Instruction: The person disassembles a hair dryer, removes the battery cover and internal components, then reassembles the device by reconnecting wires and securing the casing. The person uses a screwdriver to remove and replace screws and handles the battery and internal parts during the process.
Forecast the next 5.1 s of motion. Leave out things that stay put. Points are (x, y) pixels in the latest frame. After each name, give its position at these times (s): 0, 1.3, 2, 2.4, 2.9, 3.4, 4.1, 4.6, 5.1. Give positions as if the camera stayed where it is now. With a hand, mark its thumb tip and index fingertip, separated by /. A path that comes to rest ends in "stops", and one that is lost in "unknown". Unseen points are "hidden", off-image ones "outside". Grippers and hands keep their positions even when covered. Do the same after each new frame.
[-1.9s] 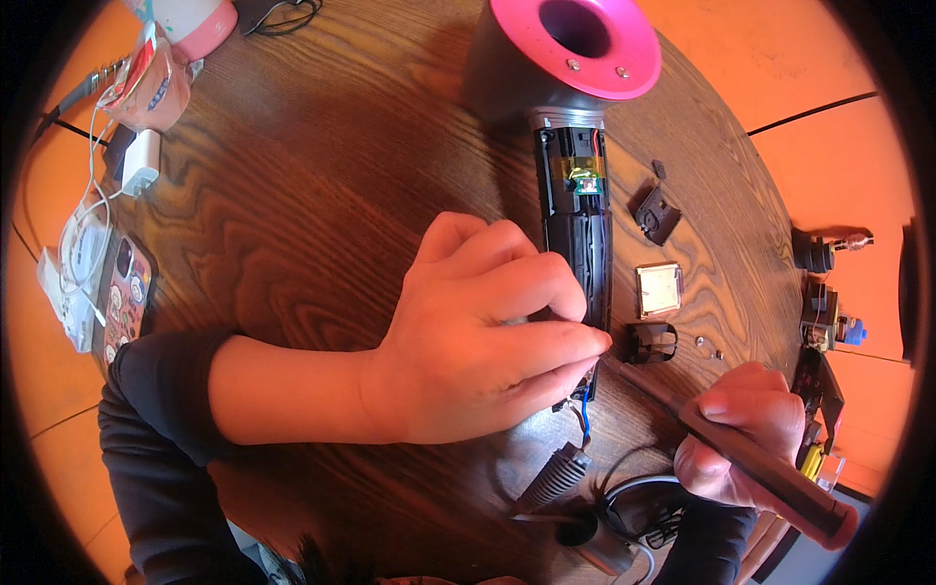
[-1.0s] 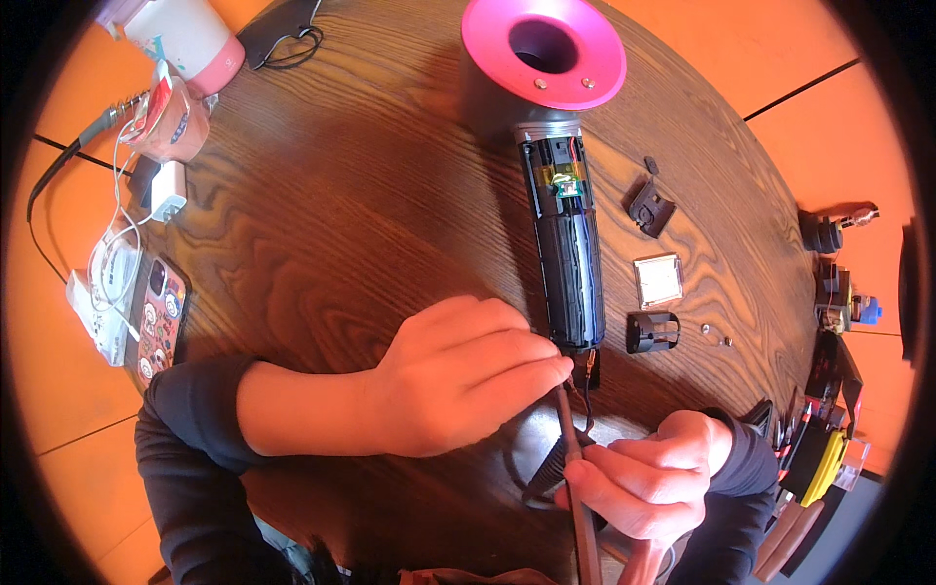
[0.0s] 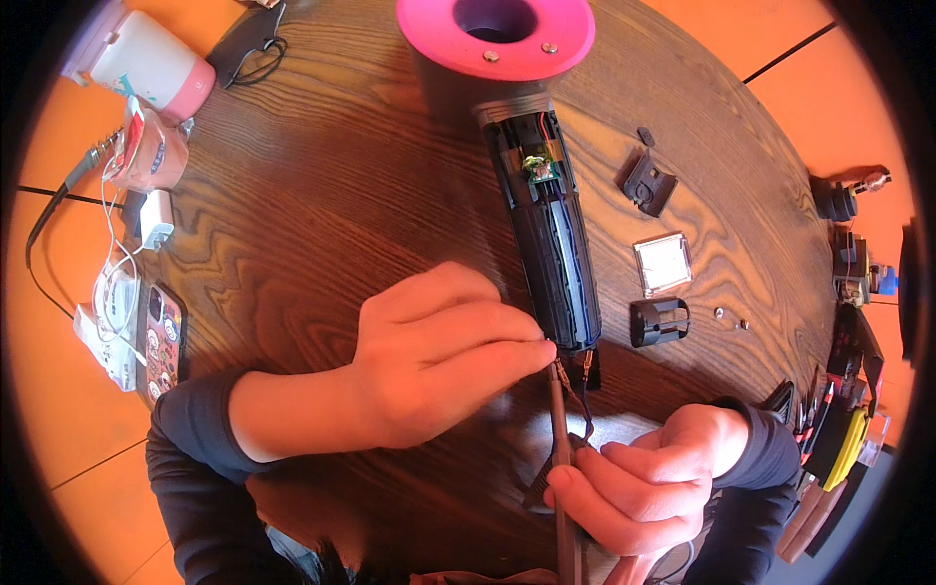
grey and pink hair dryer: (528, 155) (528, 155) (528, 155) (528, 155) (528, 155) (528, 155) (528, 155) (505, 130) (511, 136)
grey precision screwdriver: (565, 480) (736, 446) (729, 471) (685, 486) (532, 506) (507, 490) (697, 437) (727, 340) (719, 362)
left hand: (516, 359)/(536, 342) (564, 372)/(534, 375) (566, 373)/(540, 323) (561, 377)/(581, 339) (529, 366)/(563, 352) (523, 342)/(543, 330) (596, 254)/(602, 196) (576, 258)/(530, 193) (563, 265)/(529, 188)
right hand: (555, 468)/(584, 498) (695, 494)/(738, 417) (681, 513)/(748, 448) (630, 500)/(705, 459) (534, 482)/outside (473, 548)/outside (625, 425)/(647, 374) (719, 352)/(880, 285) (760, 355)/(865, 270)

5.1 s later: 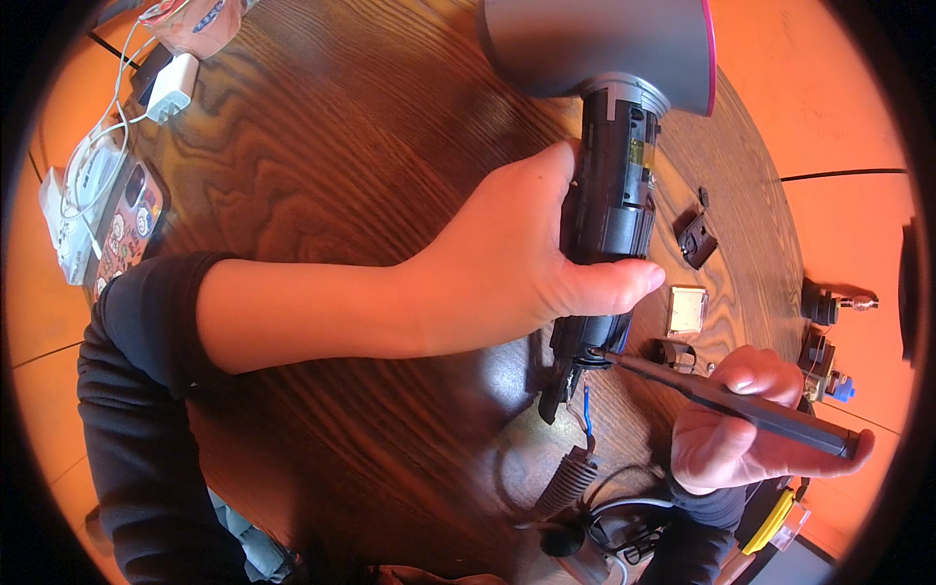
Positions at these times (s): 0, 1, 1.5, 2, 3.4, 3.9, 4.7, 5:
grey and pink hair dryer: (617, 149) (601, 139) (593, 135) (602, 137) (607, 143) (612, 146) stops
grey precision screwdriver: (734, 405) (737, 379) (738, 367) (740, 357) (723, 383) (722, 382) (711, 388) (711, 391)
left hand: (631, 285)/(614, 203) (641, 260)/(609, 195) (630, 251)/(597, 189) (632, 260)/(605, 194) (629, 267)/(606, 204) (631, 271)/(609, 200) (655, 271)/(603, 222) (659, 271)/(607, 222)
right hand: (772, 406)/(856, 364) (813, 425)/(885, 387) (816, 404)/(874, 377) (803, 404)/(847, 357) (723, 415)/(754, 397) (713, 426)/(748, 367) (694, 443)/(744, 390) (700, 432)/(741, 394)

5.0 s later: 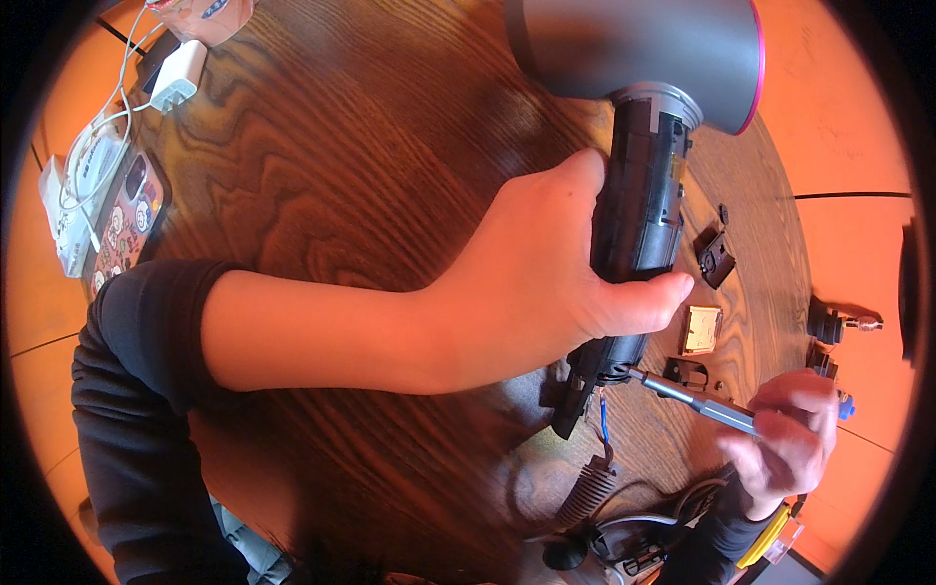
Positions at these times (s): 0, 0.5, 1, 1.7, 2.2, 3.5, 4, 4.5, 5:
grey and pink hair dryer: (648, 161) (647, 163) (647, 163) (654, 165) (656, 167) (659, 167) (617, 152) stops
grey precision screwdriver: (724, 412) (723, 413) (719, 413) (718, 413) (712, 422) (707, 438) (694, 460) (675, 444) (679, 430)
left hand: (685, 293)/(632, 238) (680, 294)/(625, 236) (681, 294)/(629, 236) (678, 293)/(623, 245) (682, 293)/(629, 244) (697, 260)/(636, 218) (669, 228)/(641, 155) (674, 207)/(647, 176) (661, 205)/(639, 169)
right hand: (711, 454)/(753, 416) (705, 449)/(741, 423) (714, 443)/(731, 424) (706, 437)/(740, 395) (709, 444)/(708, 419) (718, 468)/(713, 433) (704, 481)/(713, 464) (691, 466)/(692, 441) (704, 465)/(687, 432)

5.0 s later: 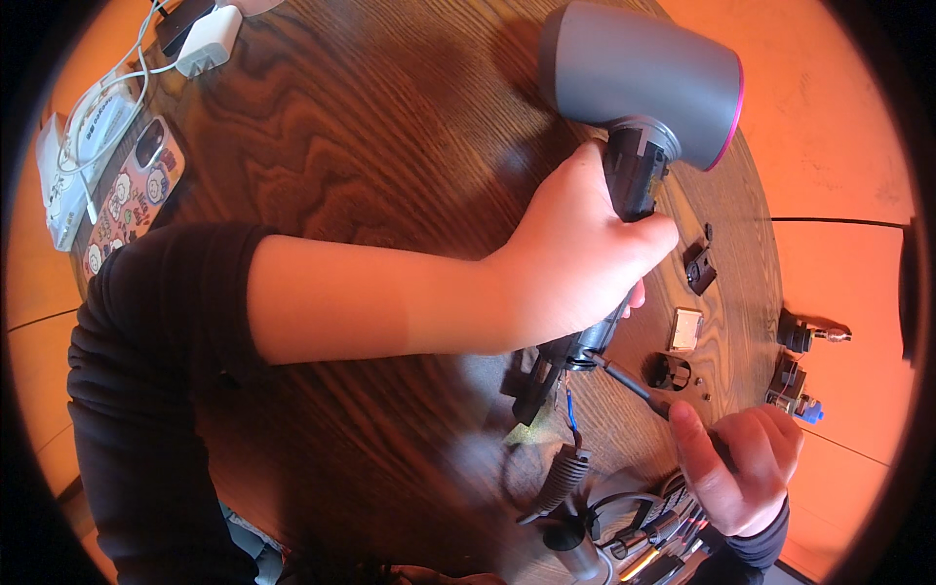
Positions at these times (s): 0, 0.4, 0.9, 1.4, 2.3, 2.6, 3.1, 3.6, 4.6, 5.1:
grey and pink hair dryer: (630, 175) (632, 180) (625, 186) (643, 189) (641, 198) (644, 202) (631, 150) (628, 152) (640, 165) (638, 167)
grey precision screwdriver: (673, 412) (673, 405) (667, 389) (685, 387) (657, 412) (652, 398) (676, 385) (661, 386) (656, 400) (654, 393)
left hand: (665, 224)/(646, 191) (662, 228)/(627, 205) (653, 230)/(635, 196) (653, 213)/(651, 191) (659, 215)/(645, 204) (654, 224)/(642, 213) (650, 157)/(634, 159) (675, 149)/(659, 172) (690, 189)/(666, 187) (691, 187)/(660, 190)
right hand: (693, 445)/(682, 411) (677, 424)/(675, 403) (677, 401)/(668, 390) (687, 391)/(674, 377) (648, 422)/(654, 393) (657, 398)/(642, 381) (670, 414)/(676, 373) (655, 406)/(678, 382) (657, 418)/(666, 398) (667, 418)/(661, 388)

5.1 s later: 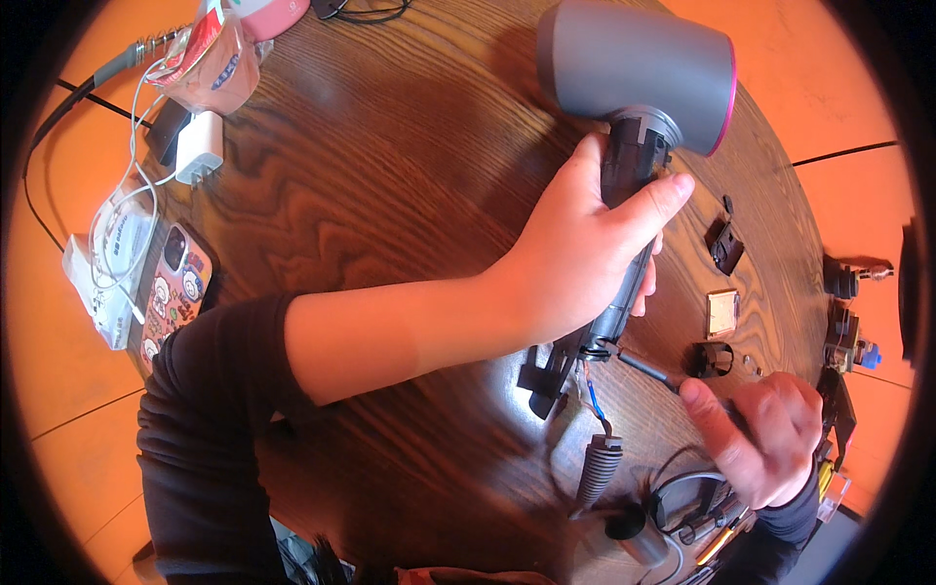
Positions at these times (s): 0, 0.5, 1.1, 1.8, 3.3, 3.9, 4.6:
grey and pink hair dryer: (630, 167) (627, 167) (673, 216) (671, 227) (659, 222) (640, 219) (643, 222)
grey precision screwdriver: (687, 390) (696, 397) (808, 360) (807, 418) (784, 304) (767, 254) (767, 254)
black plastic switch cover: (725, 247) (725, 247) (725, 247) (725, 247) (725, 247) (725, 247) (732, 298)
left hand: (686, 176)/(660, 182) (686, 182)/(654, 178) (704, 205)/(705, 219) (685, 208)/(687, 238) (689, 329)/(680, 217) (665, 312)/(656, 196) (661, 313)/(657, 195)
right hand: (707, 410)/(691, 388) (700, 415)/(702, 378) (791, 410)/(806, 354) (776, 458)/(796, 372) (774, 308)/(785, 274) (759, 283)/(761, 246) (742, 315)/(733, 241)

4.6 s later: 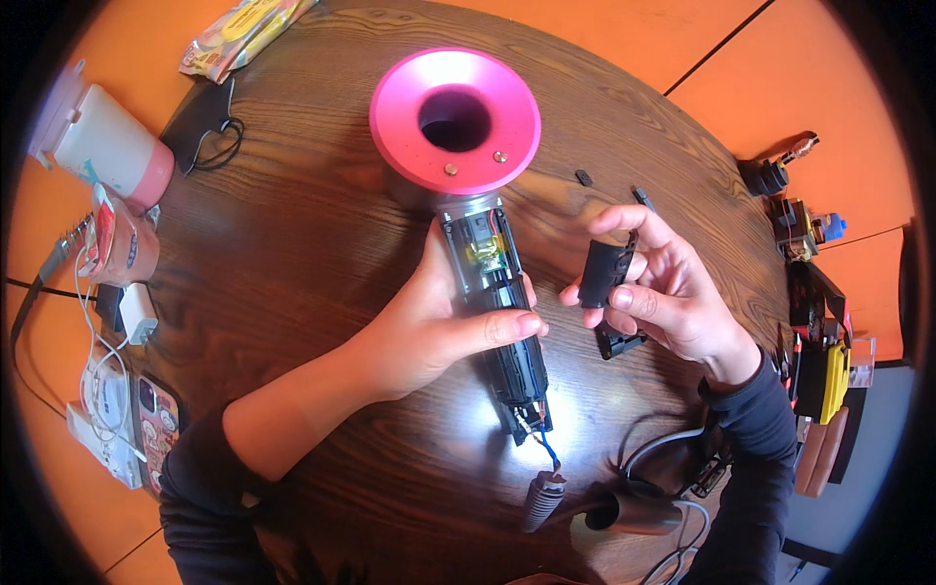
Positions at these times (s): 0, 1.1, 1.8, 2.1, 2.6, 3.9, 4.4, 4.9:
grey and pink hair dryer: (480, 246) (502, 239) (496, 238) (502, 239) (499, 242) (499, 236) (493, 238) (476, 242)
black plastic switch cover: (605, 272) (514, 249) (502, 249) (512, 259) (544, 283) (513, 245) (501, 244) (479, 249)
left hand: (525, 322)/(493, 211) (530, 295)/(498, 198) (514, 270)/(511, 210) (483, 232)/(519, 218) (452, 211)/(535, 215) (484, 235)/(528, 211) (517, 268)/(512, 218) (478, 243)/(505, 242)
right hand: (618, 286)/(585, 217) (556, 245)/(559, 280) (528, 306)/(522, 199) (534, 311)/(534, 207) (551, 316)/(567, 237) (511, 309)/(552, 231) (556, 316)/(532, 250) (611, 195)/(596, 167)

